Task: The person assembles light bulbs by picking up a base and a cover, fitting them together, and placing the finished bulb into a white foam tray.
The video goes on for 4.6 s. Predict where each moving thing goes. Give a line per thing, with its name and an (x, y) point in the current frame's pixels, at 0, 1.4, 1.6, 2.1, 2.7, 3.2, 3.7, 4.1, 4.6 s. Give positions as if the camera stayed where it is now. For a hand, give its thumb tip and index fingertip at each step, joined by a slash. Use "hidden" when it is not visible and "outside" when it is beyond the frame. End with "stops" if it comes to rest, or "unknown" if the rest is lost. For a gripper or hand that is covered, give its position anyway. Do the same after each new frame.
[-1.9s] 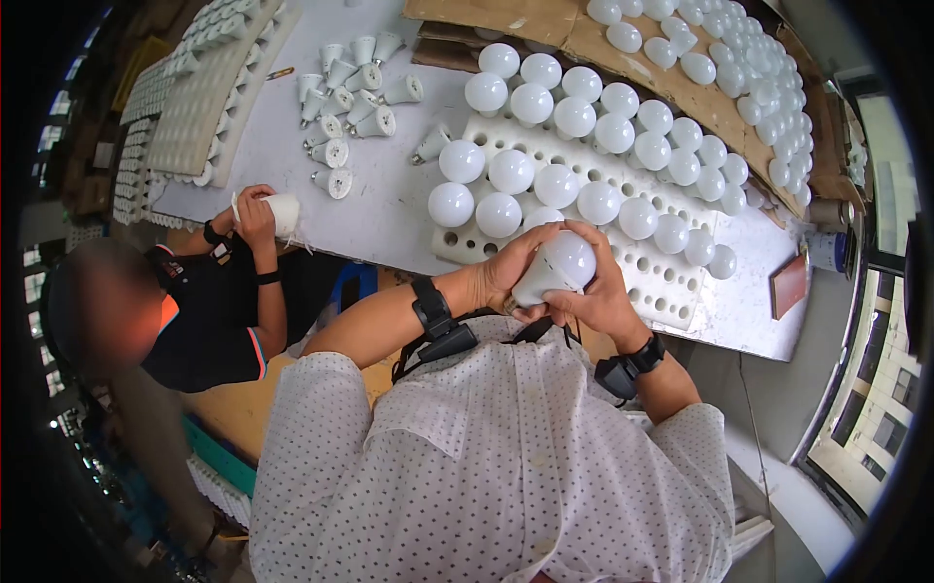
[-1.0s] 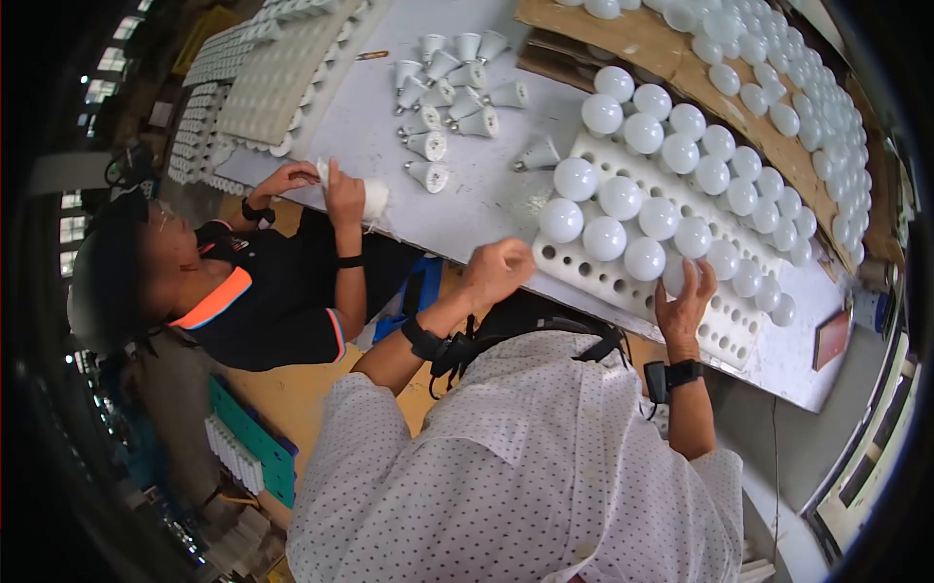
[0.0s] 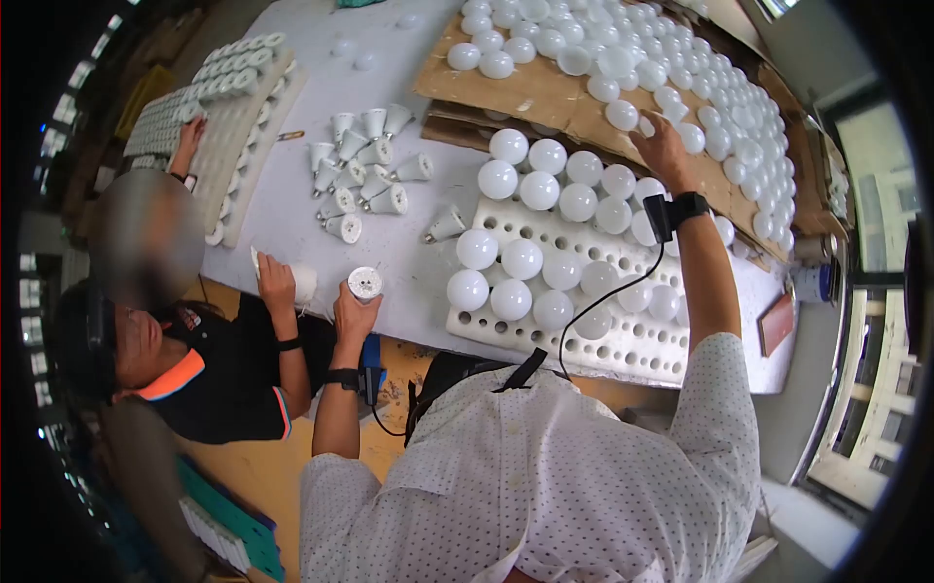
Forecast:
white bulb base: (363, 286) (498, 337) (496, 339) (502, 333) (528, 353) (561, 348) hidden hidden hidden
white dome bulb cover: (647, 125) (541, 343) (534, 341) (529, 342) (552, 362) (583, 354) (626, 327) stops
white bulb base: hidden (244, 277) (244, 277) (244, 277) (244, 277) (244, 277) (244, 277) (244, 277) (367, 267)
left hand: (378, 296)/(357, 283) (503, 372)/(504, 343) (499, 373)/(499, 345) (515, 362)/(508, 328) (551, 371)/(538, 353) (585, 371)/(576, 345) (417, 294)/(419, 281) (323, 266)/(320, 238) (360, 288)/(359, 261)
right hand: (632, 133)/(643, 112) (525, 382)/(528, 318) (518, 379)/(520, 314) (518, 372)/(515, 310) (531, 372)/(536, 338) (561, 373)/(583, 328) (613, 338)/(628, 307) (687, 204)/(688, 185) (641, 140)/(659, 112)

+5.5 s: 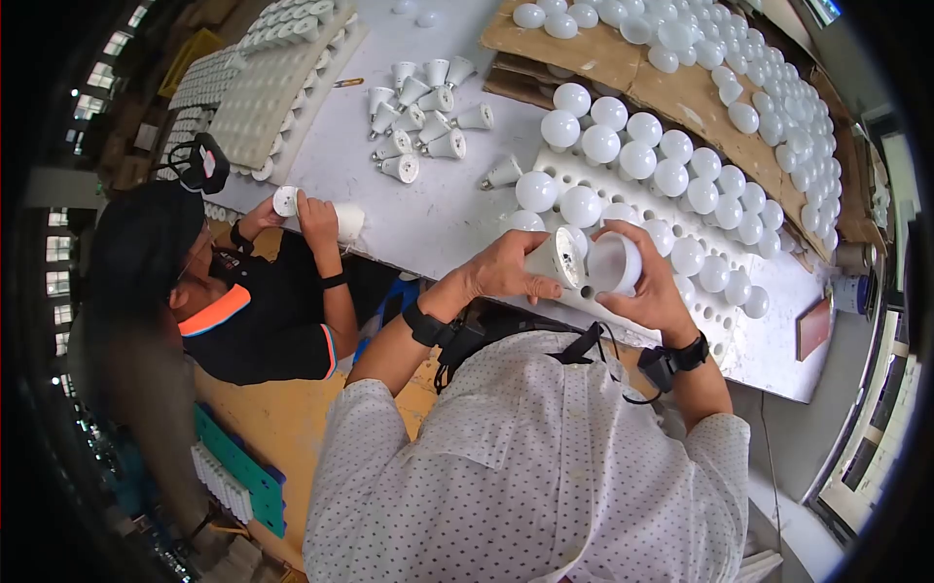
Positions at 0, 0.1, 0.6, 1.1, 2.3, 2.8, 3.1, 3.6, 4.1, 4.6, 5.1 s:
white bulb base: (555, 258) (551, 270) (548, 305) (581, 329) hidden hidden hidden hidden hidden hidden hidden
white dome bulb cover: (613, 264) (607, 270) (586, 292) (596, 319) (704, 308) stops
white bulb base: (286, 201) (286, 201) (286, 201) (286, 201) (286, 201) (286, 201) (394, 188) (444, 201) (578, 288) (582, 303) (596, 302)
white dome bulb cover: hidden hidden hidden hidden (753, 110) (725, 113) (795, 164) (703, 277) (619, 292) (603, 304) (602, 308)
left hand: (564, 293)/(570, 265) (560, 301)/(564, 272) (552, 325)/(553, 287) (582, 342)/(582, 306) (498, 211)/(497, 205) (381, 212)/(376, 190) (383, 197)/(385, 177) (437, 226)/(438, 196) (566, 328)/(582, 284) (566, 337)/(571, 297) (593, 321)/(585, 291)
right hand: (600, 297)/(613, 223) (591, 308)/(599, 235) (571, 327)/(571, 254) (568, 327)/(583, 279) (753, 193)/(766, 175) (724, 119)/(739, 103) (795, 168)/(797, 154) (687, 303)/(706, 250) (609, 332)/(609, 258) (592, 337)/(596, 265) (583, 325)/(595, 268)

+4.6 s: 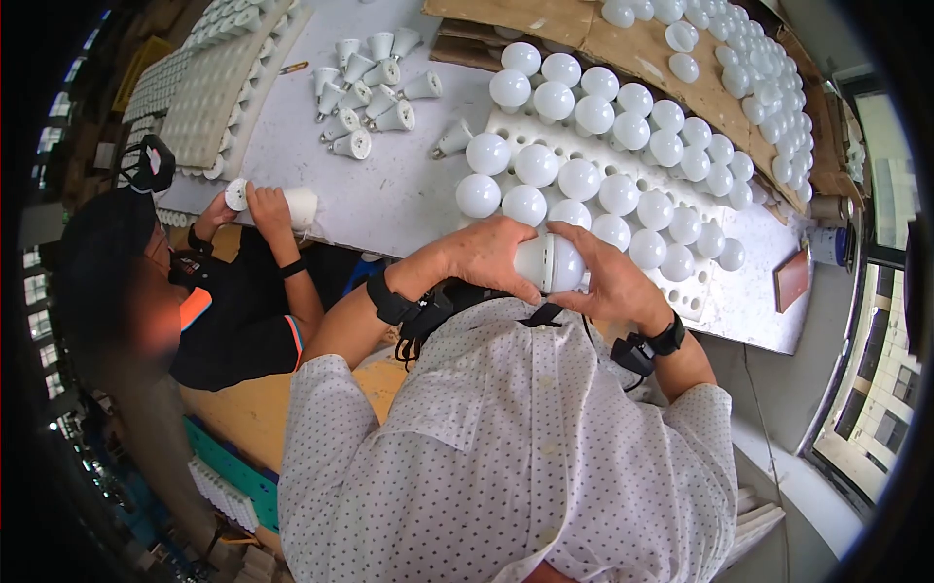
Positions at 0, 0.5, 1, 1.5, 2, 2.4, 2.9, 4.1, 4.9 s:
white bulb base: (534, 262) (549, 260) (603, 265) (731, 274) hidden hidden hidden hidden hidden
white dome bulb cover: (566, 264) (566, 268) (594, 282) (730, 293) (702, 275) stops
white bulb base: (238, 194) (238, 194) (238, 194) (238, 194) (238, 194) (238, 194) hidden (347, 193) (401, 284)
white dome bulb cover: hidden hidden hidden hidden hidden (773, 167) (756, 146) (596, 230) (565, 262)
left hand: (531, 302)/(533, 260) (558, 282)/(548, 252) (582, 292)/(568, 266) (562, 215)/(563, 201) (478, 166)/(476, 166) (424, 214)/(424, 213) (414, 201)/(406, 202) (384, 202)/(365, 187) (518, 294)/(524, 255)
right hand: (559, 300)/(556, 223) (548, 288)/(554, 226) (570, 290)/(582, 256) (714, 294)/(745, 278) (784, 191)/(810, 187) (769, 141)/(786, 142) (750, 148)/(767, 145) (590, 270)/(598, 192) (546, 296)/(552, 231)

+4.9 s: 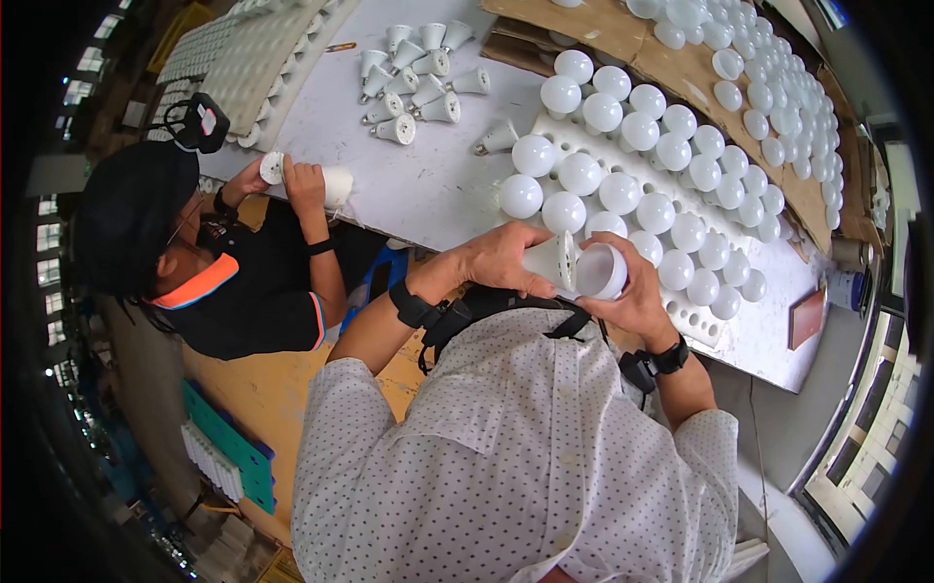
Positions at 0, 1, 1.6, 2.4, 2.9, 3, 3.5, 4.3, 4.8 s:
white bulb base: (550, 261) (536, 260) (542, 269) (582, 285) (755, 301) (801, 320) hidden hidden hidden
white dome bulb cover: (601, 273) (584, 269) (572, 275) (590, 306) (729, 326) (773, 347) (742, 315) stops
white bulb base: (273, 168) (273, 168) (273, 168) (273, 168) (273, 168) (273, 168) (273, 168) (397, 153) (415, 160)
white dome bulb cover: hidden hidden hidden hidden hidden hidden hidden (805, 211) (685, 262)
left hand: (553, 298)/(562, 260) (529, 295)/(533, 265) (531, 304)/(535, 269) (584, 312)/(567, 283) (643, 280)/(645, 245) (610, 234)/(612, 204) (528, 178)/(527, 171) (382, 170)/(387, 145) (421, 180)/(412, 163)
right hand: (579, 304)/(593, 240) (567, 303)/(572, 238) (560, 309)/(559, 236) (566, 308)/(577, 262) (708, 326)/(743, 310) (756, 336)/(786, 333) (798, 275)/(804, 265) (809, 217)/(806, 199) (673, 285)/(690, 233)

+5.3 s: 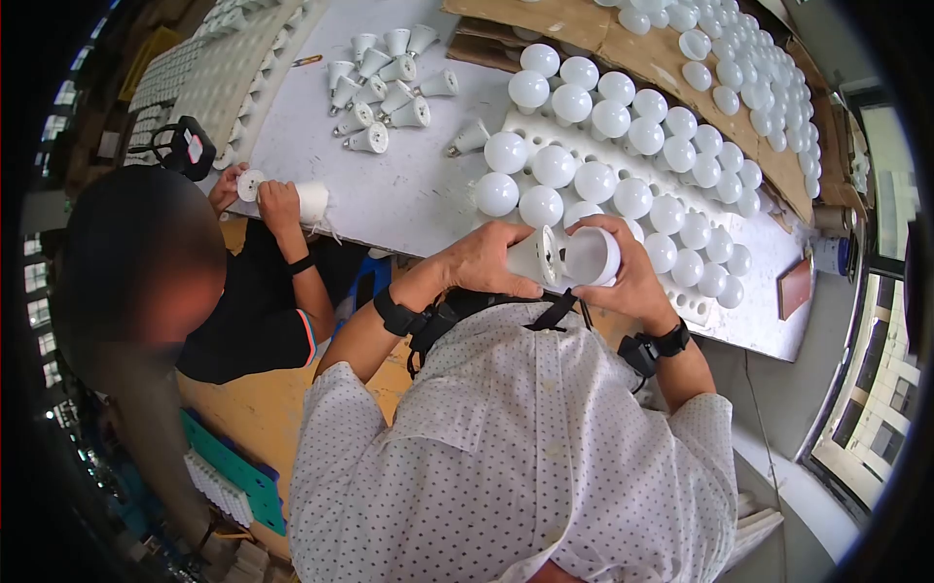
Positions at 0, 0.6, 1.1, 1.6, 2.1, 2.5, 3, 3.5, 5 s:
white bulb base: (534, 257) (542, 269) (547, 270) (560, 287) (730, 314) hidden hidden hidden hidden
white dome bulb cover: (590, 257) (577, 275) (576, 284) (586, 303) (760, 330) (737, 314) hidden hidden (718, 322)
white bulb base: (251, 185) (251, 185) (251, 185) (251, 185) (251, 185) (251, 185) (251, 185) (251, 185) (530, 261)
white dome bulb cover: hidden hidden hidden hidden hidden (697, 75) (697, 75) (666, 61) (576, 264)
left hand: (537, 298)/(548, 249) (537, 303)/(540, 267) (571, 284)/(557, 268) (566, 304)/(556, 282) (550, 216)/(548, 191) (508, 180)/(507, 176) (414, 214)/(413, 210) (367, 198)/(358, 179) (528, 301)/(548, 248)
right hand: (576, 294)/(582, 223) (562, 310)/(560, 234) (558, 299)/(555, 248) (564, 307)/(564, 280) (726, 325)/(759, 320) (726, 303)/(760, 288) (696, 82)/(726, 67) (659, 70)/(666, 44) (558, 302)/(566, 227)

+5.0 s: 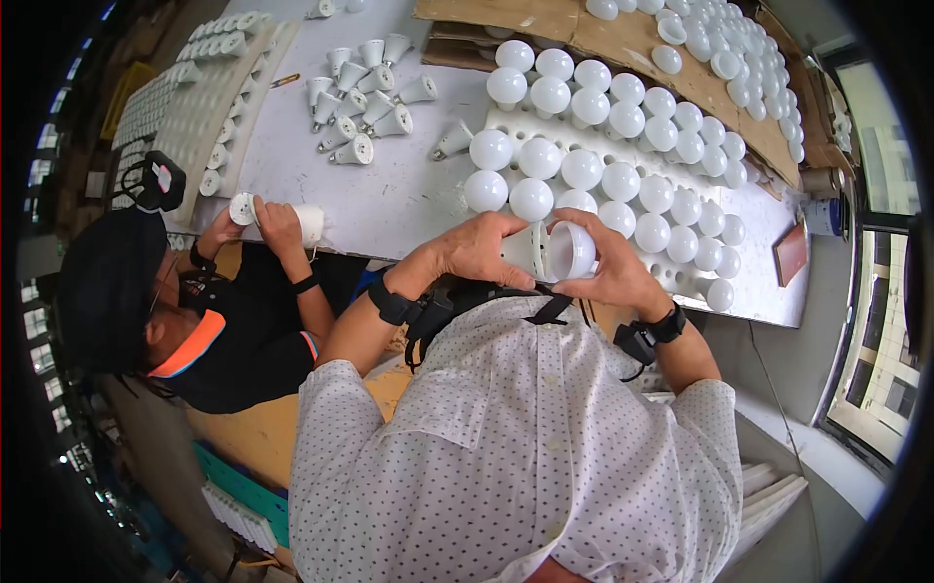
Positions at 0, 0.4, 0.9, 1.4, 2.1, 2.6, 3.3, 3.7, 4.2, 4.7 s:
white bulb base: (527, 251) (527, 262) (561, 283) (695, 277) hidden hidden hidden hidden hidden hidden
white dome bulb cover: (572, 251) (559, 264) (591, 297) (711, 288) (700, 285) stops
white bulb base: (244, 208) (244, 208) (244, 208) (244, 208) (244, 208) (356, 177) (442, 194) (507, 239) (526, 249) (550, 265)
white dome bulb cover: (667, 60) (667, 60) (667, 60) (667, 60) (668, 57) (707, 90) (607, 208) (561, 234) (558, 245) (577, 274)
left hand: (529, 292)/(543, 238) (529, 298)/(530, 261) (572, 322)/(567, 271) (548, 240)/(549, 220) (440, 209)/(439, 197) (343, 181)/(343, 165) (460, 228)/(467, 195) (520, 278)/(527, 228) (529, 284)/(528, 246) (557, 302)/(561, 253)
right hand: (559, 290)/(558, 215) (548, 306)/(544, 228) (564, 303)/(572, 273) (698, 288)/(722, 270) (664, 68)/(678, 45) (715, 99)/(709, 80) (600, 243)/(597, 175) (556, 277)/(544, 203) (552, 285)/(537, 207) (545, 290)/(549, 236)

